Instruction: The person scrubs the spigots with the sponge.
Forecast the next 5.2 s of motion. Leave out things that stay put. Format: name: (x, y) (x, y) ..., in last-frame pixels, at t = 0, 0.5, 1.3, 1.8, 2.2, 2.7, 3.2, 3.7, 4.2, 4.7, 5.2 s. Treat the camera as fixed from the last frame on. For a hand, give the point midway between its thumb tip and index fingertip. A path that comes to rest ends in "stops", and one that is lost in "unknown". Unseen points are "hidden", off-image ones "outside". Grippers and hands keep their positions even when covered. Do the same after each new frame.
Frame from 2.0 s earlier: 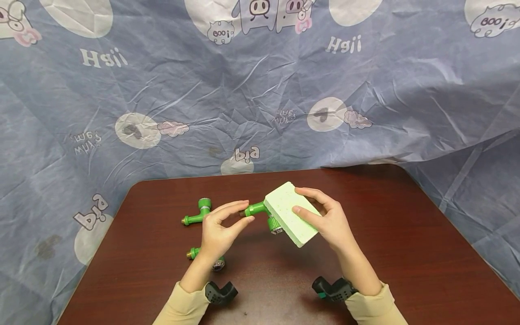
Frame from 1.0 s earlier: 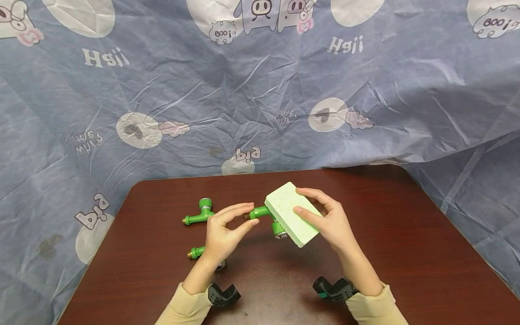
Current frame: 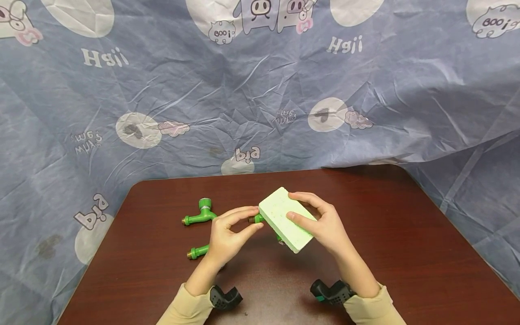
pale green sponge: (288, 219) (293, 215) (287, 221) (296, 216) (299, 214) (300, 212) (303, 211) (291, 214) (299, 211) (292, 216) (296, 213)
green plastic spigot: (260, 218) (267, 212) (259, 204) (259, 203) (262, 209) (264, 210) (265, 211) (263, 215) (265, 211) stops
left hand: (265, 219) (260, 216) (252, 209) (247, 207) (250, 209) stops
right hand: (295, 205) (301, 201) (294, 206) (303, 201) (307, 199) (310, 198) (313, 197) (301, 201) (308, 198) stops

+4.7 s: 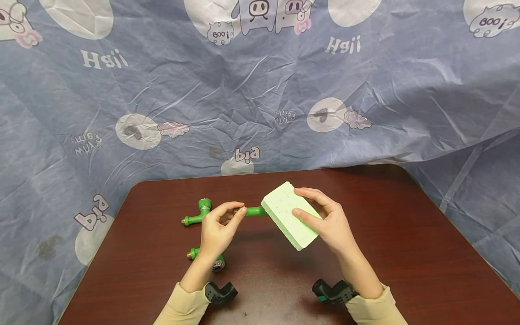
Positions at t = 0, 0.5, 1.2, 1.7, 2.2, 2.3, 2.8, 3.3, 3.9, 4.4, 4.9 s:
green plastic spigot: (260, 211) (263, 210) (264, 210) (262, 211) (261, 210) (261, 209) (265, 213) (268, 216) (270, 213) (271, 213) (264, 217)
left hand: (251, 209) (251, 209) (250, 209) (251, 209) (253, 210) (254, 211) (258, 217) stops

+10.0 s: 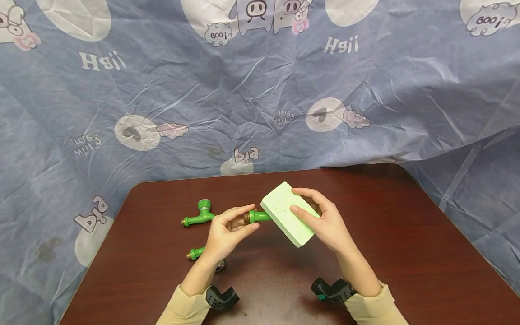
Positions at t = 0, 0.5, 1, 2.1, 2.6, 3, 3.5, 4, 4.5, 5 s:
pale green sponge: (290, 214) (292, 211) (297, 204) (280, 218) (294, 207) (284, 215) (296, 206) (284, 214) (296, 205) (287, 213)
green plastic spigot: (263, 216) (266, 217) (267, 211) (249, 211) (263, 207) (253, 210) (264, 207) (253, 210) (264, 207) (256, 209)
left hand: (261, 217) (261, 220) (256, 214) (255, 212) stops
right hand: (297, 201) (299, 199) (306, 195) (287, 206) (302, 196) (292, 203) (305, 195) (293, 202) (306, 194) (296, 200)

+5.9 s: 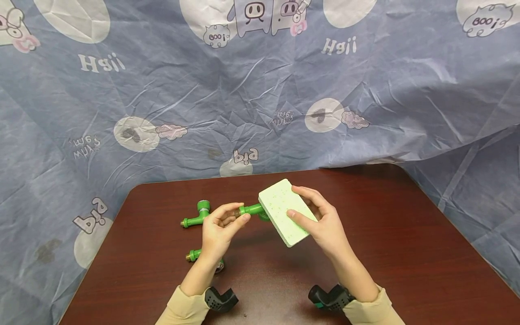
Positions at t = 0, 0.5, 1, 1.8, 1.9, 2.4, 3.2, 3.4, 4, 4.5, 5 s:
pale green sponge: (288, 212) (288, 212) (287, 213) (296, 203) (296, 202) (300, 201) (302, 208) (302, 211) (303, 213) stops
green plastic spigot: (257, 209) (257, 210) (253, 208) (257, 207) (256, 208) (251, 210) (242, 216) stops
left hand: (251, 211) (251, 212) (250, 212) (243, 215) (243, 216) (239, 219) (234, 222) (235, 223) (234, 220) (233, 217) (233, 216)
right hand: (296, 201) (297, 200) (297, 200) (307, 192) (308, 191) (311, 191) (312, 200) (311, 203) (312, 206) (312, 206) (314, 209)

